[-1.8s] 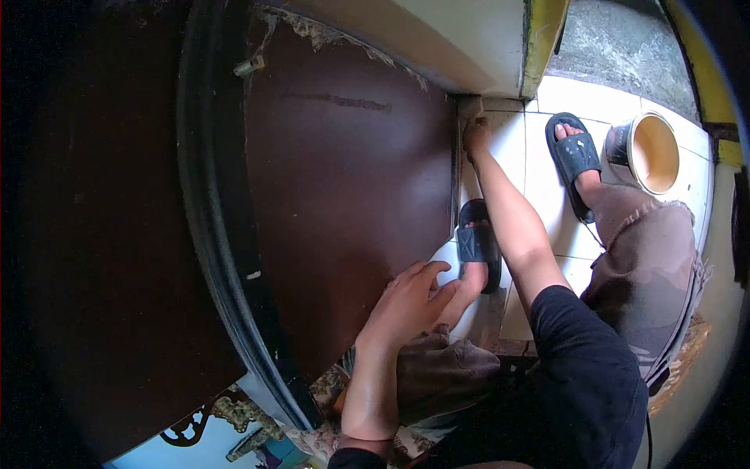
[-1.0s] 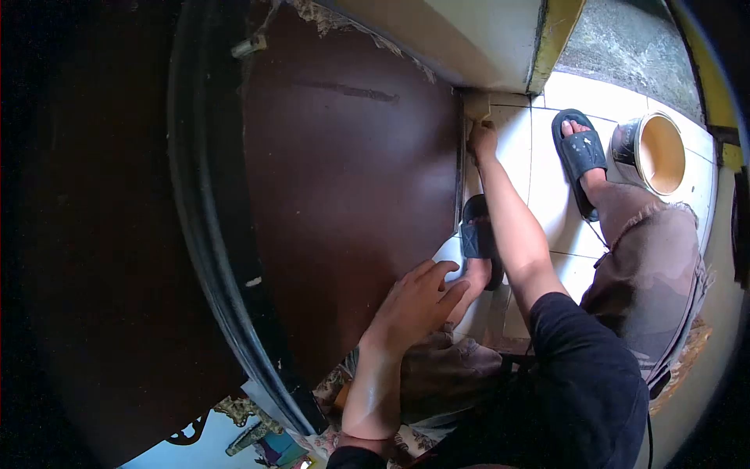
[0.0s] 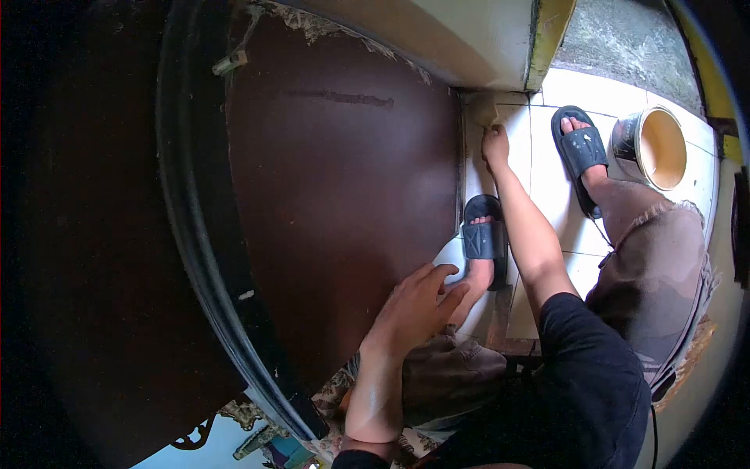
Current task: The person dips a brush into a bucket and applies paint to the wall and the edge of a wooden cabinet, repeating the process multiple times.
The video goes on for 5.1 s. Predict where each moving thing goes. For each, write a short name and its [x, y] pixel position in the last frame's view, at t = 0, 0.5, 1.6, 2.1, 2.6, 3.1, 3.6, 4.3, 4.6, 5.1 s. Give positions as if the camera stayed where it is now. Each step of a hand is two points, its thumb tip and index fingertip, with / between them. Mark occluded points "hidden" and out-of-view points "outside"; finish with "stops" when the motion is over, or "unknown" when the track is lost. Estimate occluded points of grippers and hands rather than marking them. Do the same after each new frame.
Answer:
wide paintbrush: [486, 118] [460, 96] outside outside outside [433, 69] [458, 101] [491, 111] [466, 93] [476, 108]
left hand: [467, 288]/[450, 268] [460, 288]/[446, 268] [336, 397]/[357, 371] [293, 388]/[332, 373] [293, 388]/[332, 370] [496, 353]/[478, 329] [458, 279]/[446, 262] [458, 284]/[451, 274] [459, 284]/[451, 271] [456, 284]/[446, 267]
right hand: [485, 127]/[490, 126] [463, 117]/[468, 108] [441, 71]/[446, 41] [399, 84]/[407, 46] [440, 7]/outside [453, 111]/[460, 99] [465, 122]/[466, 112] [482, 116]/[481, 127] [461, 95]/[462, 106] [468, 114]/[469, 123]

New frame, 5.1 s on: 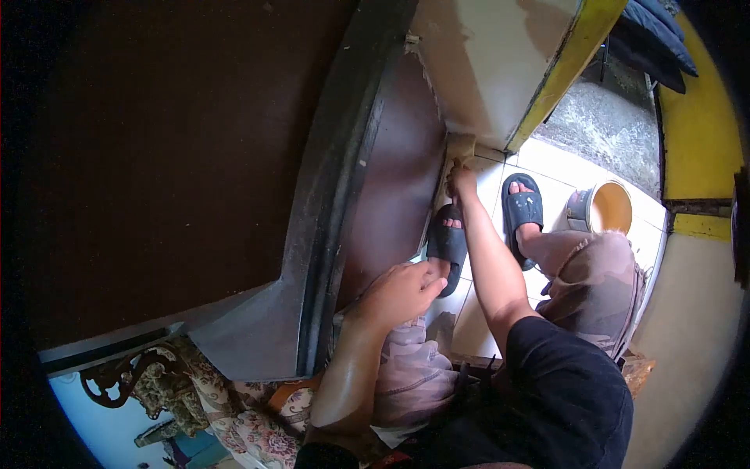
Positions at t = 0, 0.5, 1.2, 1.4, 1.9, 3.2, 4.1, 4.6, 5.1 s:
wide paintbrush: [461, 154] [461, 112] [513, 189] [589, 183] [621, 218] [613, 222] [616, 235] [620, 236] [621, 241]
left hand: [447, 282]/[431, 270] [446, 281]/[431, 273] [503, 273]/[486, 257] [530, 313]/[510, 295] [504, 292]/[488, 275] [517, 287]/[501, 271] [509, 288]/[496, 264] [513, 292]/[497, 270] [516, 293]/[499, 275]
right hand: [453, 156]/[449, 165] [454, 131]/[443, 141] [522, 190]/[527, 203] [602, 193]/[608, 198] [624, 231]/[627, 229] [615, 238]/[616, 234] [599, 249]/[604, 242] [597, 258]/[602, 252] [601, 258]/[605, 254]

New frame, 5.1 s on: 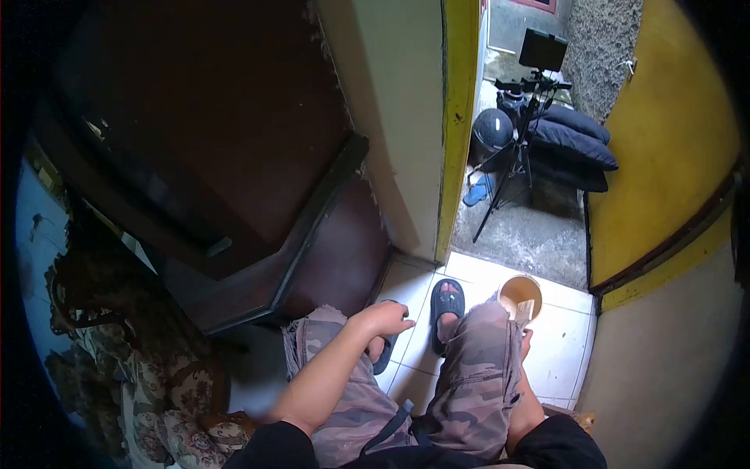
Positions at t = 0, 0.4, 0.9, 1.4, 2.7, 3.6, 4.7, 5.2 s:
wide paintbrush: [524, 313] [526, 315] [530, 317] [577, 268] [395, 239] [398, 240] [393, 237] [401, 266]
left hand: [413, 325]/[404, 319] [412, 325]/[402, 317] [410, 324]/[402, 317] [408, 321]/[402, 313] [344, 331]/[340, 325] stops
right hand: [506, 328]/[511, 326] [510, 328]/[515, 327] [519, 330]/[523, 329] [566, 285]/[564, 284] [392, 251]/[397, 249] [398, 250]/[403, 247] [389, 249]/[395, 246] [399, 271]/[403, 274]

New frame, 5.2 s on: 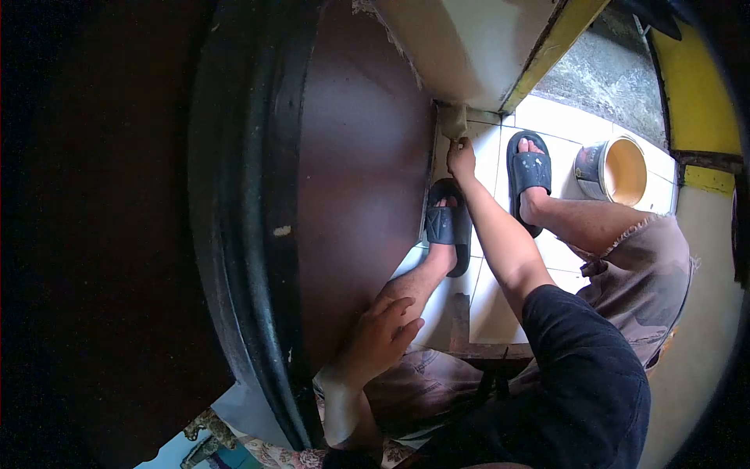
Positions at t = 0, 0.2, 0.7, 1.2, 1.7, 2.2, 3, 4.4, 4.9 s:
wide paintbrush: [454, 128] [450, 118] [455, 130] [456, 126] [448, 105] [434, 80] [455, 124] [447, 104] [448, 101]
right hand: [454, 137]/[459, 138] [445, 125]/[447, 128] [455, 135]/[453, 141] [456, 133]/[453, 137] [448, 123]/[444, 117] [434, 111]/[440, 100] [455, 133]/[459, 130] [447, 116]/[446, 114] [458, 127]/[464, 113]

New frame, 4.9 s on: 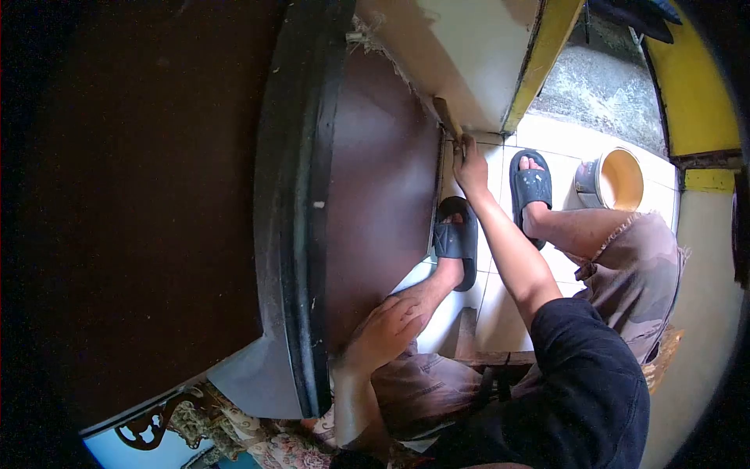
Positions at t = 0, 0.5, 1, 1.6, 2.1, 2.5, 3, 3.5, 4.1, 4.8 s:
wide paintbrush: [451, 123] [457, 136] [452, 135] [454, 130] [455, 132] [458, 138] [457, 148] [457, 139] stops
right hand: [461, 147]/[466, 134] [466, 155]/[468, 145] [461, 156]/[464, 141] [460, 149]/[464, 136] [462, 150]/[466, 140] [467, 156]/[469, 149] [467, 164]/[469, 159] [455, 142]/[456, 144] [456, 148]/[455, 151] [457, 149]/[456, 150]

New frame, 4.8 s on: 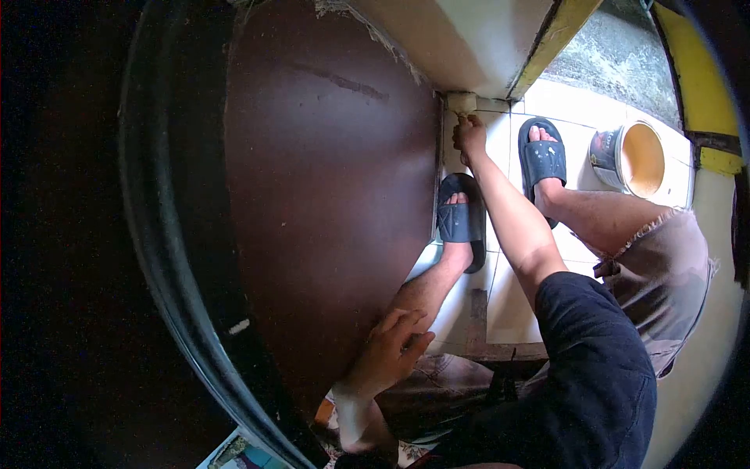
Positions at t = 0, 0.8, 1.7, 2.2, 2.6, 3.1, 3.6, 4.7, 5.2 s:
wide paintbrush: [462, 108] [440, 76] [425, 59] [457, 107] [468, 118] [453, 106] [456, 100] [460, 103] [469, 125]
left hand: [431, 335]/[422, 313] [430, 330]/[423, 313] [427, 330]/[421, 310] [429, 331]/[421, 310] [436, 340]/[429, 318] [445, 355]/[435, 327] [443, 352]/[433, 327] [436, 341]/[425, 321] [449, 353]/[435, 328]
right hand: [459, 120]/[458, 121] [442, 107]/[444, 98] [432, 92]/[431, 102] [458, 125]/[461, 122] [464, 126]/[465, 132] [449, 113]/[453, 116] [452, 108]/[457, 110] [461, 123]/[466, 119] [467, 139]/[469, 140]

